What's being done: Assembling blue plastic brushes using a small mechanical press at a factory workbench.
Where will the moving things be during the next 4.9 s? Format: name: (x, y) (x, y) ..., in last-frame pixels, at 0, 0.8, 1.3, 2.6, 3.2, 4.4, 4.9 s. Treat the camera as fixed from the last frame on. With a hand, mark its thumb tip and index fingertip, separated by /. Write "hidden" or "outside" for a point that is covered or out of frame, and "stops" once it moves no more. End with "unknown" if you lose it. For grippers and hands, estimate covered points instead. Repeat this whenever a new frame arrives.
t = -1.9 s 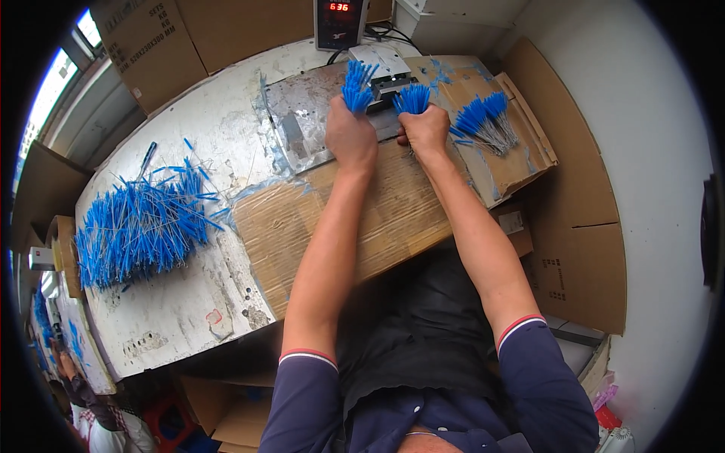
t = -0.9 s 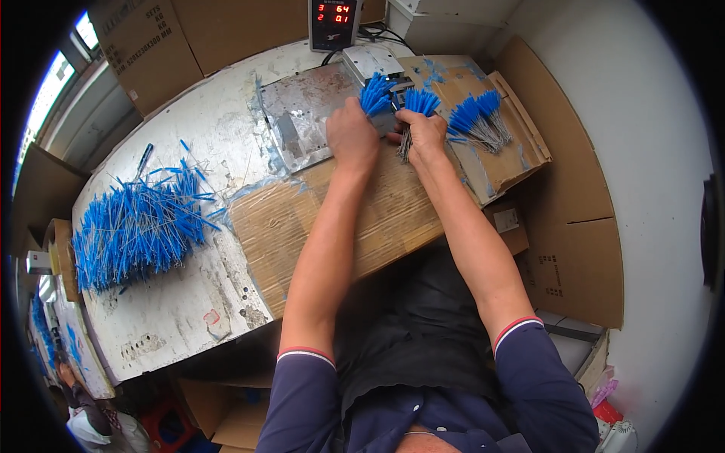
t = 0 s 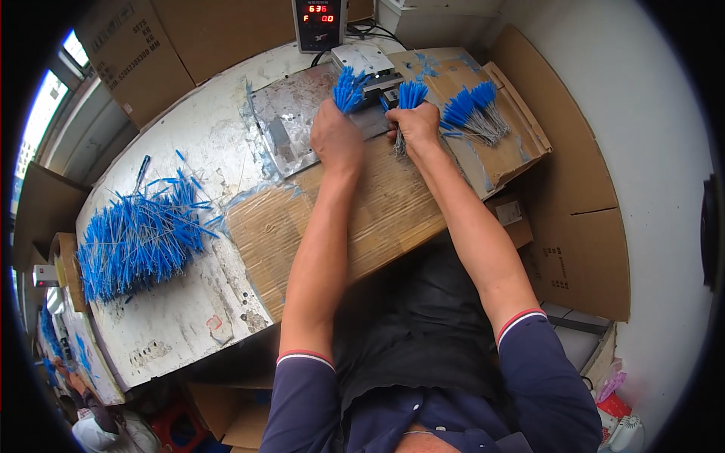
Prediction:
bunch of blue brushes: (348, 93) (367, 95) (386, 96) (328, 113) (351, 103) stops
bunch of blue brushes: (410, 103) (411, 101) (436, 98) (422, 96) (404, 103) stops
left hand: (341, 115)/(335, 108) (350, 115)/(351, 109) (374, 112)/(367, 109) (341, 129)/(317, 119) (356, 114)/(347, 103) (365, 115)/(358, 103) (366, 115)/(356, 103)
right hand: (388, 113)/(392, 117) (391, 103)/(395, 105) (410, 94)/(408, 105) (399, 96)/(398, 107) (384, 113)/(382, 111) (382, 114)/(379, 105) (380, 115)/(378, 104)

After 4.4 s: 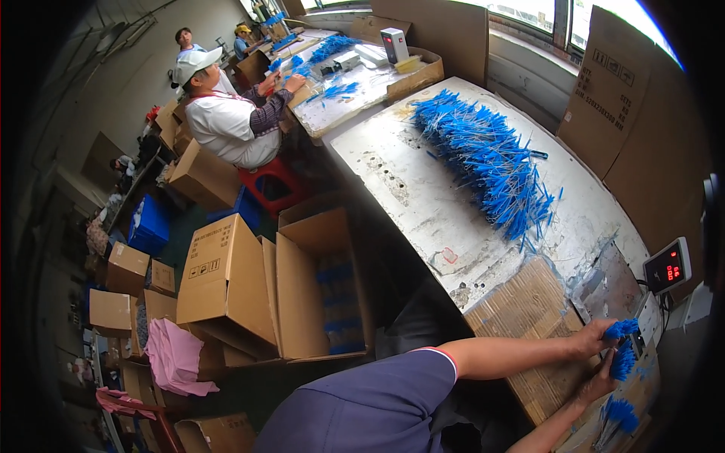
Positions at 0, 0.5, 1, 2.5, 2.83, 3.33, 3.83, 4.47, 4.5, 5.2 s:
bunch of blue brushes: (618, 330) (620, 329) (560, 228) (584, 300) (587, 303) (595, 297) (594, 302) (590, 302) (592, 300) (597, 304)
left hand: (614, 341)/(622, 332) (615, 341)/(622, 331) (572, 231)/(575, 233) (587, 308)/(589, 307) (589, 311)/(591, 309) (593, 307)/(597, 297) (600, 310)/(596, 306) (596, 309)/(593, 311) (597, 309)/(594, 310) (599, 314)/(598, 309)

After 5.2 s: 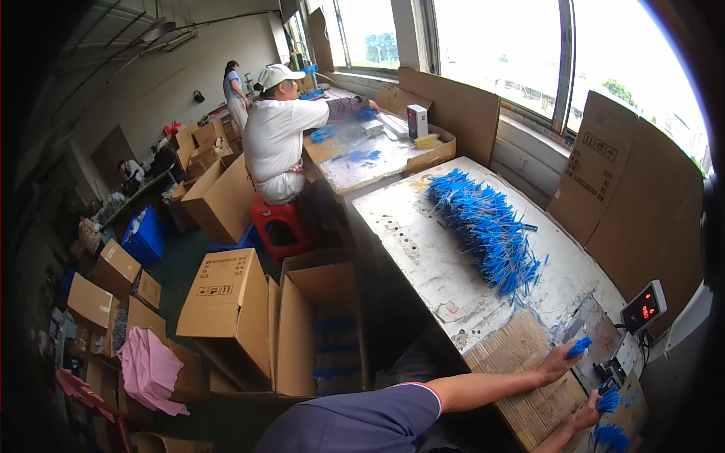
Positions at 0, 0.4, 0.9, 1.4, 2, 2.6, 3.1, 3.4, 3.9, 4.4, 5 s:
bunch of blue brushes: (578, 348) (575, 348) (577, 348) (577, 351) (587, 350) (580, 332) (581, 334) (582, 337) (584, 338) (594, 369) (603, 384)
left hand: (581, 355)/(579, 352) (580, 354)/(577, 350) (580, 353)/(578, 350) (580, 355)/(579, 351) (586, 355)/(586, 350) (587, 337)/(585, 343) (586, 341)/(585, 344) (588, 342)/(586, 347) (589, 343)/(586, 345) (586, 367)/(590, 363) (591, 377)/(593, 372)

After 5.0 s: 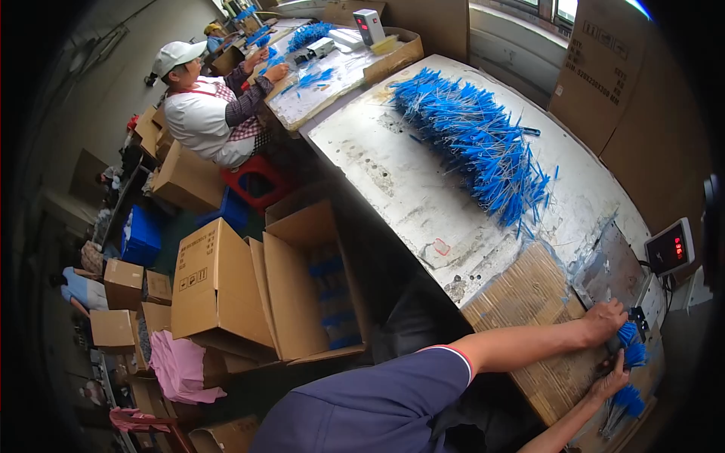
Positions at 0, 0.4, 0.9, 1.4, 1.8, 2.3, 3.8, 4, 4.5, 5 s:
bunch of blue brushes: (626, 333) (631, 317) (630, 312) (626, 303) (626, 297) (627, 312) (619, 295) (623, 314) (621, 325) (621, 325)
bunch of blue brushes: (632, 357) (636, 362) (629, 352) (627, 341) (631, 356) (624, 351) (632, 350) (632, 350) (630, 357) (626, 358)
left hand: (614, 321)/(617, 316) (615, 316)/(621, 308) (621, 320)/(631, 303) (622, 321)/(629, 303) (625, 315)/(626, 311) (623, 327)/(630, 317) (618, 301)/(621, 295) (614, 310)/(625, 307) (611, 317)/(616, 317) (610, 315)/(614, 315)
right hand: (622, 347)/(622, 345) (629, 355)/(627, 351) (621, 345)/(619, 345) (616, 335)/(615, 332) (624, 343)/(620, 339) (617, 344)/(618, 339) (619, 341)/(623, 347) (620, 339)/(625, 346) (624, 349)/(623, 349) (619, 349)/(619, 351)

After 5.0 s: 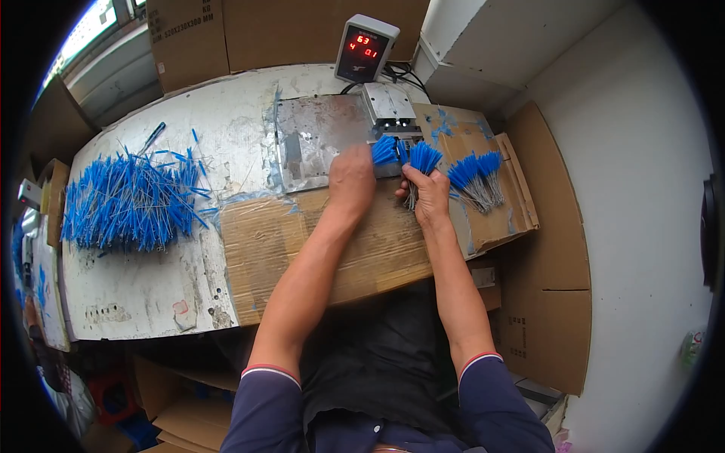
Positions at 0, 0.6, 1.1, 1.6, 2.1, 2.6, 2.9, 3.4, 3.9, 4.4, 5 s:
bunch of blue brushes: (383, 152) (378, 147) (364, 142) (342, 136) (341, 135) (374, 144) (380, 144) (388, 151) (361, 135) (359, 136) (378, 142)
bunch of blue brushes: (423, 163) (406, 170) (409, 172) (426, 156) (425, 154) (424, 153) (430, 159) (425, 163) (421, 158) (422, 154) (426, 159)
left hand: (363, 160)/(365, 156) (378, 157)/(375, 148) (375, 149)/(374, 148) (352, 140)/(350, 140) (350, 140)/(347, 138) (363, 153)/(361, 145) (363, 157)/(367, 151) (365, 163)/(369, 155) (359, 151)/(353, 144) (355, 149)/(353, 140) (363, 155)/(364, 151)
right hand: (406, 166)/(408, 167) (389, 173)/(389, 172) (394, 175)/(400, 171) (404, 161)/(415, 160) (401, 163)/(410, 160) (399, 158)/(409, 156) (411, 159)/(414, 158) (407, 166)/(411, 163) (400, 165)/(407, 164) (400, 158)/(407, 158) (404, 157)/(410, 157)

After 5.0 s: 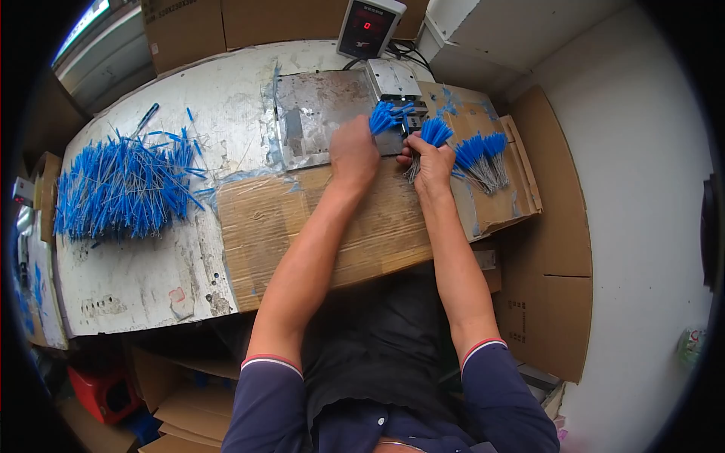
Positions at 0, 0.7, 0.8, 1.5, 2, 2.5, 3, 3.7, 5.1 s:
bunch of blue brushes: (383, 119) (384, 121) (378, 116) (371, 112) (381, 116) (387, 124) (372, 111) (379, 115) (370, 111)

